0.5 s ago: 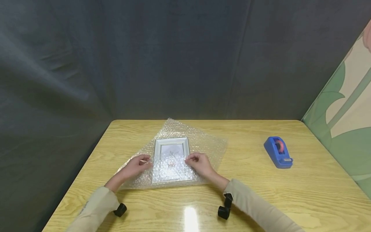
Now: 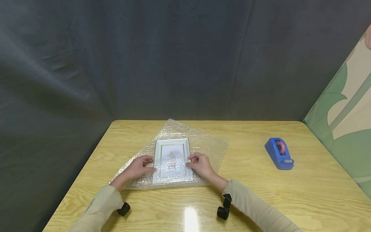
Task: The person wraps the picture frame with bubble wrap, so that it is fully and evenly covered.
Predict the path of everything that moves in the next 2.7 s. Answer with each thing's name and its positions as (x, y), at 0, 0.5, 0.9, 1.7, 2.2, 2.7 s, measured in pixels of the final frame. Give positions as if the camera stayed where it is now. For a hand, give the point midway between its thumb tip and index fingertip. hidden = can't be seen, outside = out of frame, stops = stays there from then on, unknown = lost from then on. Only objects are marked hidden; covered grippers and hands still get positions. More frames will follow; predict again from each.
right hand: (192, 162) (193, 159) (195, 163) (198, 142) (198, 134) unknown

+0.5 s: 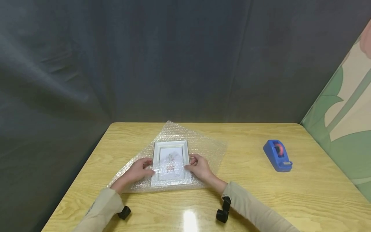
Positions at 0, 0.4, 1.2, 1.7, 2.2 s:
right hand: (191, 161) (194, 165) (196, 144) (196, 136) unknown

